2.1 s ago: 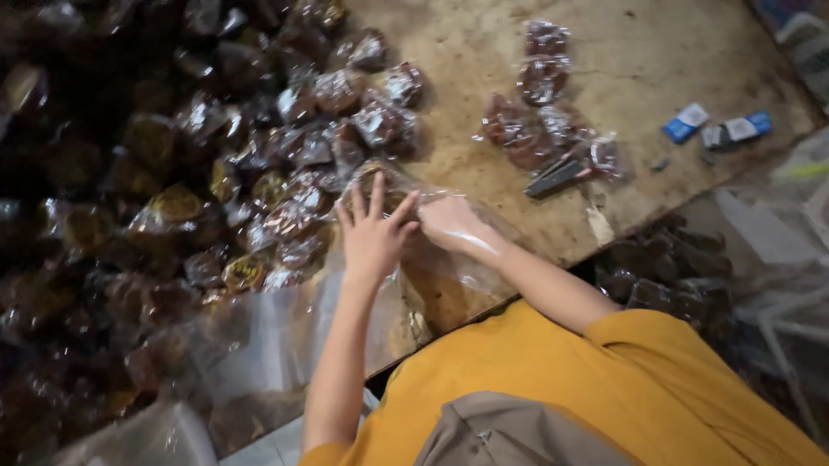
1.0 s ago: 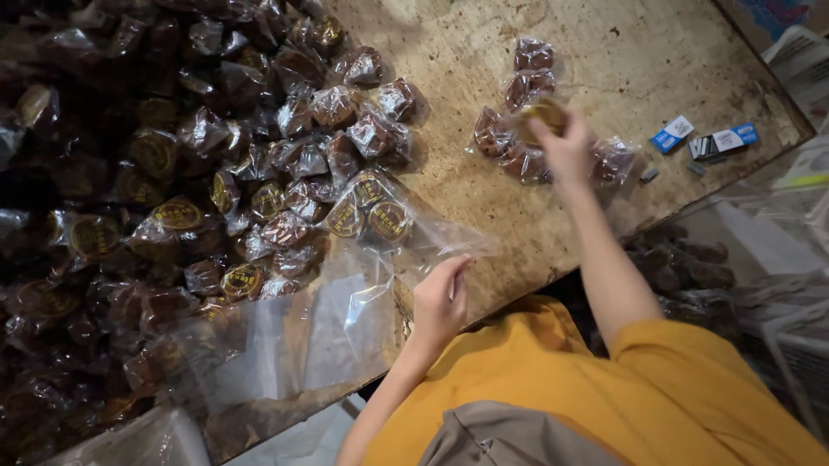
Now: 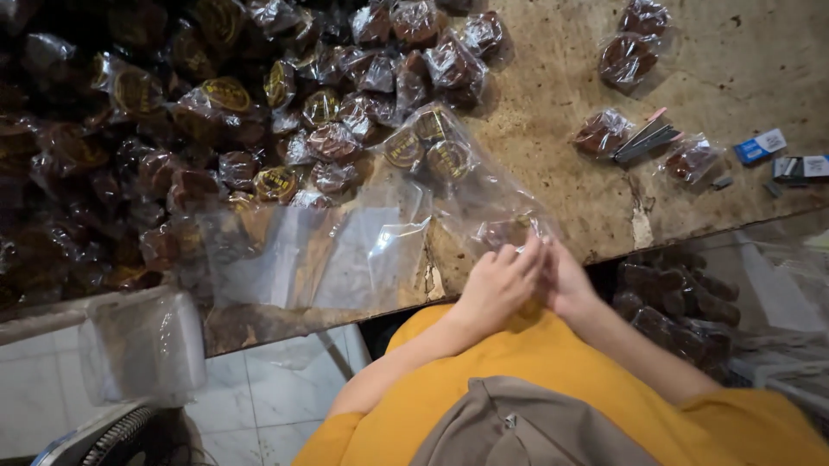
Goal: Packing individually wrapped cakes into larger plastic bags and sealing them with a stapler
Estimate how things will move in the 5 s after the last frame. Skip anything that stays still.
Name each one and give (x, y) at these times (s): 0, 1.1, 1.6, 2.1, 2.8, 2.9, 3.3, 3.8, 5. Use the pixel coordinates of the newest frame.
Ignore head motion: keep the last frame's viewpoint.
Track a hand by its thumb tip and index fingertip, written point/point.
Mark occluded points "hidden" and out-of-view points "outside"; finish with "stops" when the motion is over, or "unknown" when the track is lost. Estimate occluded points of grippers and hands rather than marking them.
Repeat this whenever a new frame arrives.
clear plastic bag: (466, 188) (495, 190) (487, 185) (487, 187) (487, 187) (487, 187) (485, 180) (486, 187) (476, 185)
wrapped brown cake: (508, 234) (508, 189) (490, 174) stops
wrapped brown cake: (690, 159) (690, 159) (690, 159) (690, 150) (630, 105) (607, 114) (656, 159) hidden hidden
wrapped brown cake: (451, 65) (451, 65) (451, 65) (454, 58) (465, 78) (480, 102) (602, 185) (659, 160) (578, 180)
left hand: (526, 267)/(548, 243) (515, 226)/(511, 177) (513, 222)/(509, 175) (465, 91)/(459, 53) (488, 102)/(459, 61) (501, 116)/(485, 92) (573, 249)/(584, 217) (534, 215)/(546, 207) (576, 258)/(590, 244)
right hand: (538, 230)/(526, 240) (500, 238)/(513, 238) (511, 209)/(511, 200) (658, 156)/(685, 135) (594, 122)/(637, 100) (598, 113)/(615, 100) (610, 193)/(654, 155) (624, 166)/(672, 142) (560, 199)/(585, 167)

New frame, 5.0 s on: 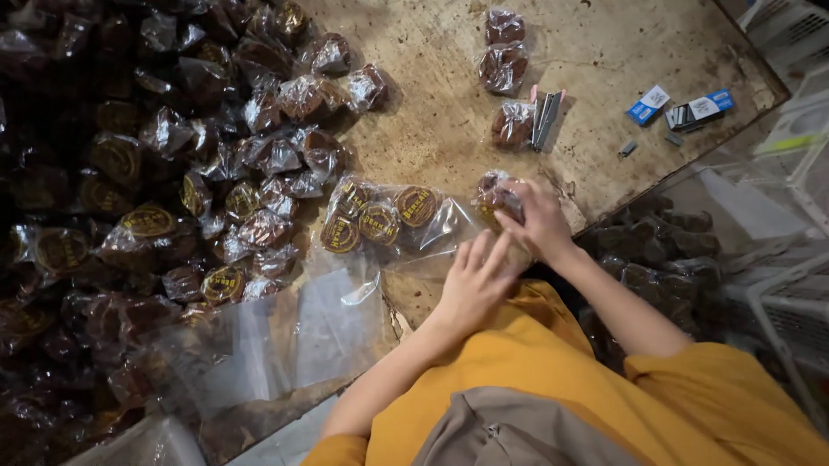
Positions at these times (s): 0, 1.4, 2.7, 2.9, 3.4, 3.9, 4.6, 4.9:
clear plastic bag: (408, 227) (407, 227) (415, 235) (414, 232) (402, 227) (399, 223) (376, 224) (362, 266)
wrapped brown cake: (416, 206) (416, 206) (416, 206) (416, 206) (416, 206) (416, 206) (365, 219) hidden
wrapped brown cake: (496, 194) (539, 283) (417, 259) (410, 258) (393, 257) (393, 257) (384, 257) hidden
left hand: (511, 273)/(517, 259) (473, 290)/(481, 243) (496, 327)/(474, 331) (449, 297)/(409, 257) (476, 312)/(418, 251) (470, 307)/(418, 251) (375, 276)/(362, 256) (380, 275)/(370, 241)
right hand: (488, 215)/(498, 180) (536, 266)/(500, 271) (436, 276)/(452, 265) (461, 279)/(467, 275) (430, 277)/(439, 275) (445, 230)/(444, 218) (407, 255)/(424, 254) (367, 354)/(347, 368)

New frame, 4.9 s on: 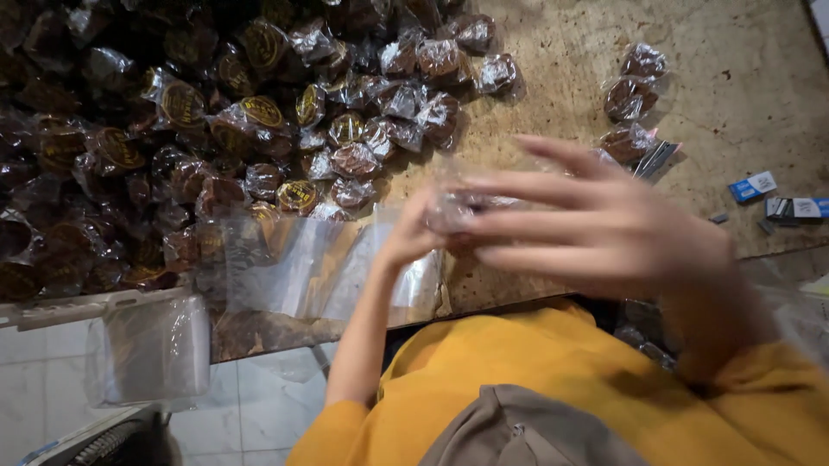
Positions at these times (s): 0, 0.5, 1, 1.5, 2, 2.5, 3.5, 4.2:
clear plastic bag: (460, 214) (473, 215) (482, 181) (470, 156) (473, 152) (491, 154) (484, 186) (510, 182)
left hand: (473, 228)/(478, 193) (477, 250)/(454, 198) (470, 160)/(458, 153) (449, 141)/(457, 121) (462, 102)/(473, 116) (477, 144)/(475, 112) (467, 159)/(462, 134) (490, 187)/(481, 177)
right hand: (499, 262)/(483, 264) (519, 205)/(505, 195) (516, 137)/(553, 115) (483, 144)/(483, 146) (478, 124)/(477, 123) (484, 143)/(510, 105) (488, 190)/(495, 154) (650, 188)/(632, 164)

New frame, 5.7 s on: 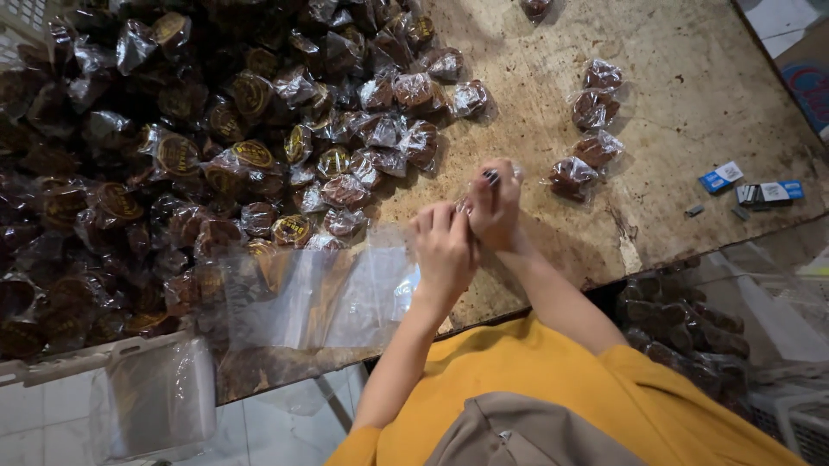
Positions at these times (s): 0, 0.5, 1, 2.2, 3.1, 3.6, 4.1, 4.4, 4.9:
clear plastic bag: (466, 220) (452, 199) (524, 223) hidden hidden hidden hidden hidden hidden
black and pink stapler: (491, 184) (540, 219) hidden (534, 153) hidden hidden (611, 170) stops
clear plastic bag: hidden hidden hidden (385, 271) (393, 252) (397, 242) (425, 272) (362, 299) (417, 263)
wrapped brown cake: hidden hidden hidden hidden hidden hidden (454, 101) (538, 143) (538, 143)
left hand: (470, 232)/(467, 221) (448, 188)/(433, 197) (507, 208)/(480, 191) (406, 265)/(353, 253) (407, 265)/(387, 248) (392, 257)/(380, 239) (398, 275)/(398, 272) (305, 267)/(313, 259) (405, 254)/(430, 235)
right hand: (475, 180)/(469, 181) (529, 223)/(534, 211) (524, 225)/(524, 184) (533, 163)/(548, 148) outside (311, 56)/(309, 35) (385, 179)/(394, 163) (438, 210)/(431, 196) (460, 311)/(394, 221)

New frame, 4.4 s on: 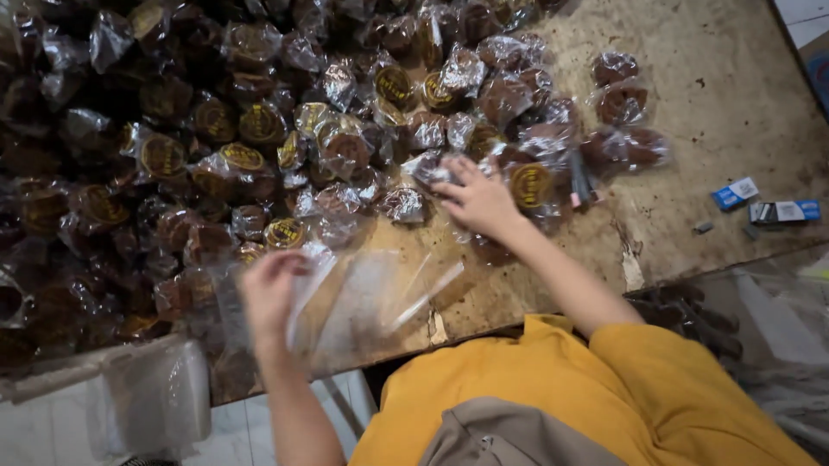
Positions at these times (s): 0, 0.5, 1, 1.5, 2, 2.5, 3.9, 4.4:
clear plastic bag: (356, 298) (412, 280) (321, 213) (362, 240) (371, 234) (367, 239) (393, 243) (374, 254)
wrapped brown cake: (531, 185) (531, 185) (570, 176) (565, 209) (504, 203) (496, 245) (435, 250) (382, 269)
left hand: (297, 263)/(305, 256) (398, 275)/(426, 261) (281, 214)/(281, 209) (435, 287)/(427, 262) (452, 267)/(424, 275) (440, 277)/(433, 273) (435, 289)/(423, 247) (438, 282)/(426, 245)
right hand: (438, 203)/(431, 187) (455, 323)/(390, 229) (549, 171)/(547, 172) (542, 209)/(577, 189) (475, 205)/(505, 179) (501, 263)/(486, 228) (447, 245)/(459, 229) (504, 133)/(514, 124)

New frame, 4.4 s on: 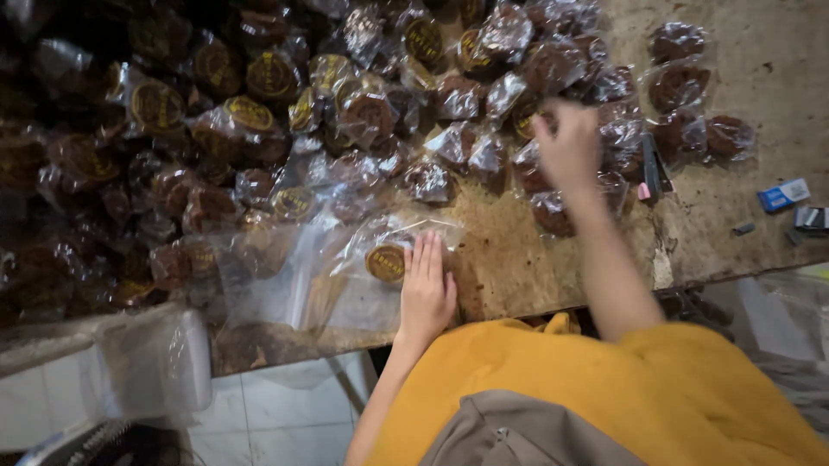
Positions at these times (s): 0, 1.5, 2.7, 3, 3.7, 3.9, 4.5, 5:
clear plastic bag: (382, 243) (386, 233) (391, 249) (381, 245) (383, 247) (382, 245) (396, 253) (389, 250)
wrapped brown cake: (554, 211) (554, 211) (512, 195) (501, 227) (507, 224) (515, 302) (454, 243) (452, 243)
left hand: (448, 277)/(439, 238) (426, 288)/(419, 203) (463, 280)/(453, 228) (462, 262)/(471, 225) (465, 251)/(472, 225) (469, 253)/(476, 227) (446, 246)/(426, 210) (457, 247)/(441, 207)
right hand: (532, 121)/(543, 112) (437, 269)/(427, 258) (504, 195)/(520, 160) (492, 234)/(512, 194) (512, 240)/(495, 226) (509, 308)/(478, 276) (467, 243)/(468, 217) (451, 245)/(474, 238)

